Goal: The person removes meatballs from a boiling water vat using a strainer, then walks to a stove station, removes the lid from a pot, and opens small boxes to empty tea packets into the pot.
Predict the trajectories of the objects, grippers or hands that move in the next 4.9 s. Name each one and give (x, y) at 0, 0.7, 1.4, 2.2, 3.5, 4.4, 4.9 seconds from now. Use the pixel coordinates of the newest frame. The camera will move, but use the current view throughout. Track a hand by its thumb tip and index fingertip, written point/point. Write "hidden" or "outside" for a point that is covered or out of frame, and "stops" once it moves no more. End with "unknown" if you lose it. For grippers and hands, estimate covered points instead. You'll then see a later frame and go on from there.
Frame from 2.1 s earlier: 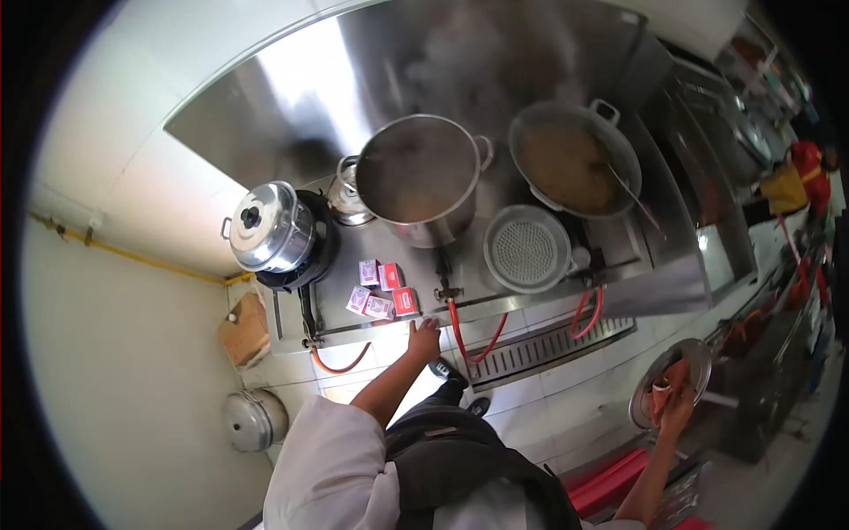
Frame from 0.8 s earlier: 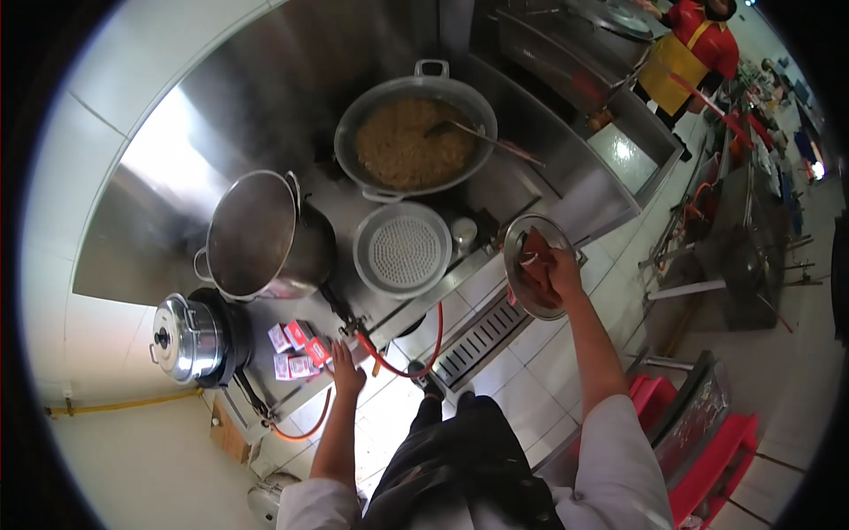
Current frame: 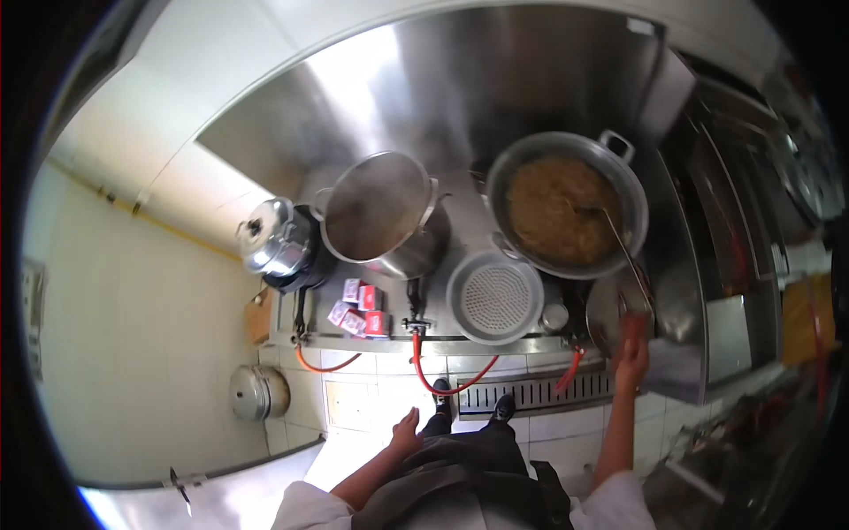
reddish-brown cloth: (633, 331) (432, 322) (386, 334) stops
red and white tea box: (377, 323) (374, 314) (314, 329) (282, 292) (262, 293) (258, 256) (250, 270)
left hand: (421, 435)/(416, 409) (366, 325)/(369, 308) (263, 343)/(258, 287) (226, 285)/(260, 268) (222, 290)/(242, 276) (220, 253)/(239, 245) (212, 268)/(228, 255)
right hand: (630, 341)/(633, 342) (433, 341)/(444, 332) (287, 321)/(299, 307) (228, 312)/(223, 290) (215, 313)/(212, 306) (196, 296)/(191, 290) (195, 298)/(186, 278)

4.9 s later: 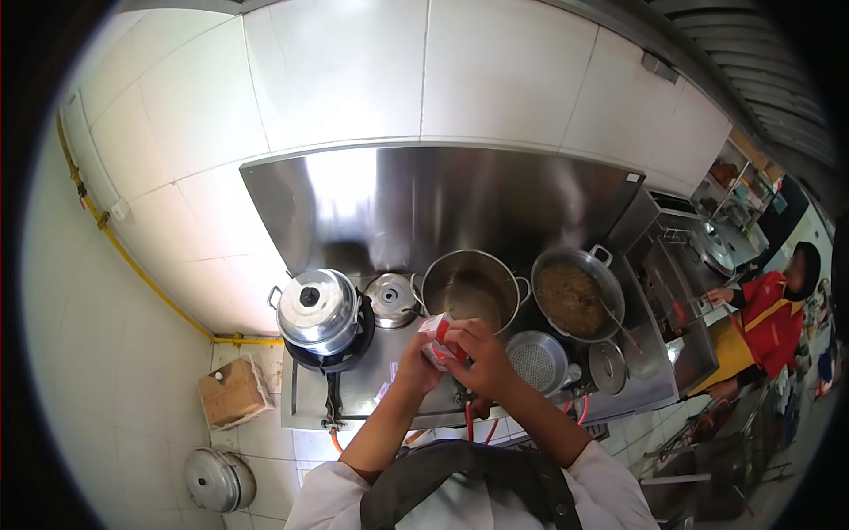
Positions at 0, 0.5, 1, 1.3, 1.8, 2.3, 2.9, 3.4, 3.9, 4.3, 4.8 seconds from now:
red and white tea box: (440, 341) (445, 350) (443, 362) (443, 366) (436, 361) (428, 377) (414, 374) (421, 368) (427, 393) (435, 434) (431, 438)
left hand: (428, 335)/(444, 323) (436, 346)/(453, 334) (428, 349)/(449, 342) (432, 350)/(449, 345) (417, 350)/(443, 341) (441, 395)/(420, 361) (424, 393)/(405, 359) (417, 375)/(409, 351) (416, 385)/(428, 379) (433, 422)/(446, 423) (428, 423)/(440, 427)
right hand: (446, 363)/(446, 340) (450, 372)/(451, 352) (459, 370)/(459, 363) (457, 370)/(454, 362) (480, 368)/(479, 361) (448, 392)/(454, 371) (435, 384)/(440, 373) (439, 391)/(435, 374) (434, 418)/(436, 396) (440, 454)/(440, 436) (449, 446)/(443, 440)

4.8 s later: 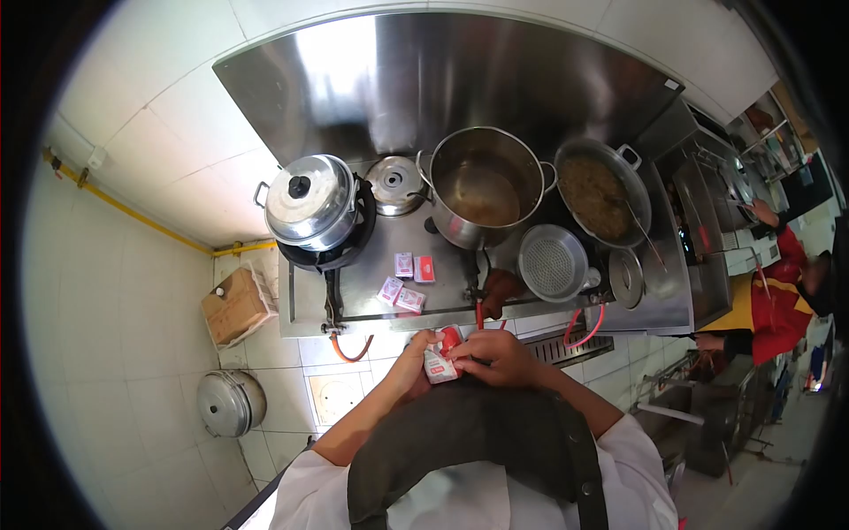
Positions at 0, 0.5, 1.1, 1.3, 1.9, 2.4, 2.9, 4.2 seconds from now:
red and white tea box: (442, 355) (431, 347) (446, 342) (444, 337) (451, 328) (452, 327) (457, 324) (472, 309)
left hand: (438, 335)/(453, 339) (416, 327)/(434, 328) (435, 353)/(449, 320) (428, 346)/(449, 319) (440, 346)/(426, 297) (450, 365)/(444, 346) (460, 355)/(448, 342) (464, 328)/(462, 280)
right hand: (464, 367)/(457, 359) (466, 375)/(467, 370) (481, 325)/(484, 328) (477, 322)/(473, 316) (457, 327)/(452, 335) (454, 329)/(447, 335) (461, 324)/(455, 325) (483, 310)/(469, 314)

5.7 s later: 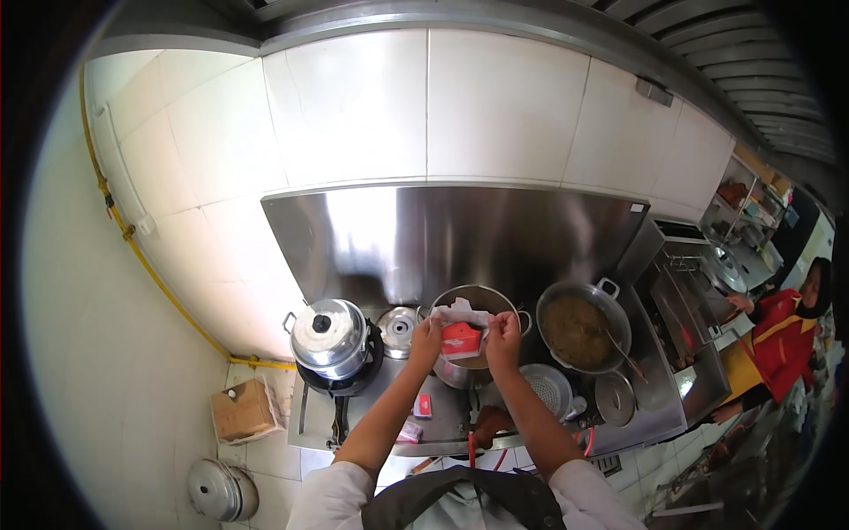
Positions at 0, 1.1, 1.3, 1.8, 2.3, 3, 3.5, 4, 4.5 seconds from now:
red and white tea box: (460, 333) (474, 314) (479, 306) (487, 296) (488, 286) (497, 272) (479, 293) (420, 348) (355, 421)
left hand: (440, 316)/(446, 319) (475, 317)/(454, 305) (472, 308)/(463, 297) (458, 295)/(469, 278) (465, 302)/(484, 281) (478, 296)/(497, 282) (448, 291)/(457, 283) (396, 354)/(403, 340) (340, 433)/(342, 423)
right hand: (491, 315)/(494, 320) (494, 306)/(498, 315) (500, 298)/(505, 307) (505, 301)/(511, 300) (493, 307)/(502, 284) (494, 301)/(511, 261) (495, 280)/(501, 277) (437, 345)/(420, 342) (417, 419)/(415, 408)

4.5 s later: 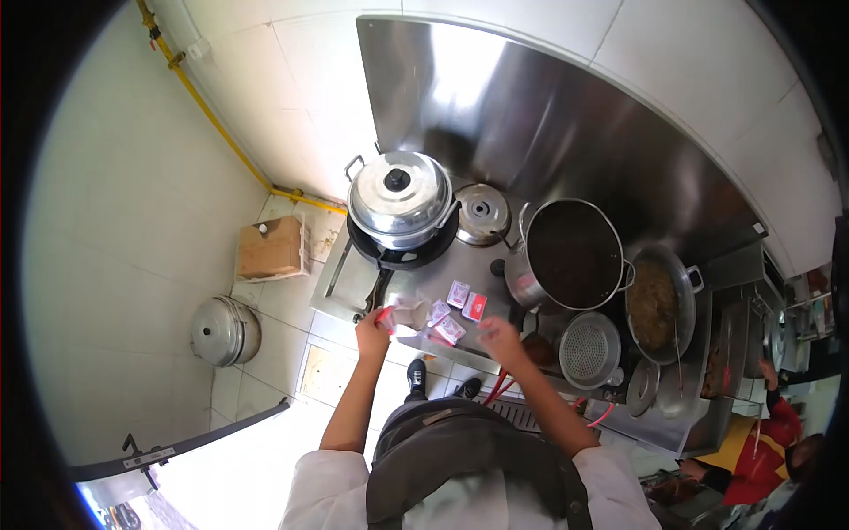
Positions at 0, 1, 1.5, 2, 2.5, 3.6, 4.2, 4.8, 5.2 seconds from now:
red and white tea box: (450, 330) (483, 351) (503, 367) (484, 391) (486, 382) (512, 386) (500, 384) (523, 384) (517, 389)
left hand: (377, 323)/(384, 312) (460, 350)/(456, 323) (512, 374)/(515, 355) (487, 385)/(490, 375) (489, 380)/(491, 368) (507, 420)/(511, 366) (490, 406)/(497, 362) (504, 413)/(512, 373) (493, 402)/(502, 379)
right hand: (478, 341)/(480, 326) (490, 359)/(485, 352) (524, 383)/(537, 354) (514, 406)/(516, 390) (501, 410)/(514, 385) (492, 422)/(541, 386) (499, 417)/(520, 368) (549, 401)/(504, 377) (547, 398)/(496, 386)

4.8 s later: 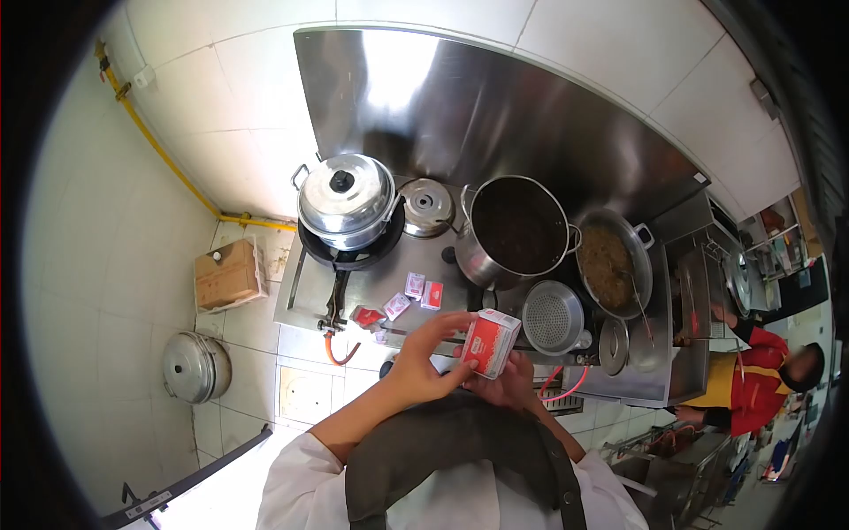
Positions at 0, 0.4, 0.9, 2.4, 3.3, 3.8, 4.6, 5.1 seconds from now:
red and white tea box: (490, 343) (485, 348) (472, 363) (481, 353) (479, 352) (485, 350) (481, 348) (496, 335)
left hand: (476, 364)/(474, 323) (463, 354)/(466, 329) (451, 364)/(456, 352) (464, 379)/(466, 334) (457, 381)/(454, 358) (459, 372)/(456, 361) (431, 345)/(434, 343) (400, 317)/(405, 329)
right hand: (517, 350)/(470, 336) (515, 348)/(464, 346) (502, 358)/(452, 364) (506, 356)/(464, 346) (506, 355)/(461, 347) (499, 365)/(478, 343) (510, 345)/(467, 347) (523, 331)/(479, 334)

